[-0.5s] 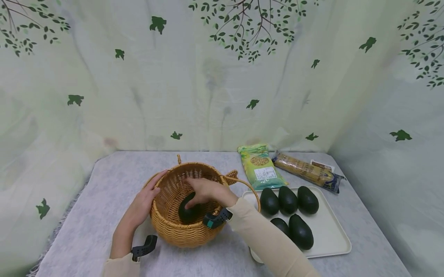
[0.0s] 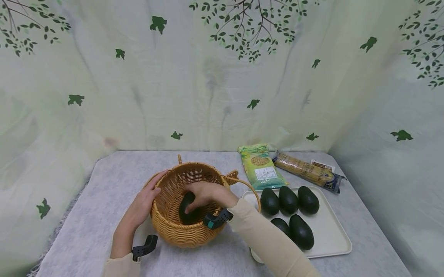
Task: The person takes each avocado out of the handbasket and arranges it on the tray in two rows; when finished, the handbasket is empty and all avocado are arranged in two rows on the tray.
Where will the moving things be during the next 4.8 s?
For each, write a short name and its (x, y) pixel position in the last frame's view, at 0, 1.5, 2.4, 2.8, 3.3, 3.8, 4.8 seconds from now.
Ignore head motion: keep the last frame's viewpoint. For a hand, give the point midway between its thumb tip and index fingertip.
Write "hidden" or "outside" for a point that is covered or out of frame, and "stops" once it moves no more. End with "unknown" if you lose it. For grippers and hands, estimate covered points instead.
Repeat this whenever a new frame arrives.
dark green avocado: (189, 208) (196, 207) (182, 202) (185, 199) (194, 194) (207, 192) (254, 193)
right hand: (177, 201) (181, 204) (171, 199) (173, 195) (184, 190) (198, 188) (246, 188)

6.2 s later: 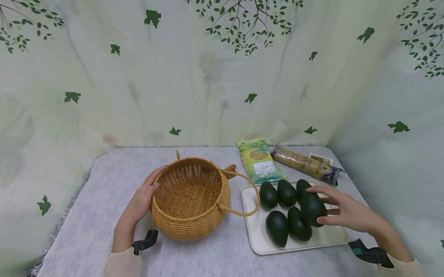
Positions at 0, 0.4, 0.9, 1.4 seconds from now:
dark green avocado: (314, 209) (325, 219) (322, 225) (320, 224)
right hand: (305, 203) (313, 212) (311, 220) (312, 217)

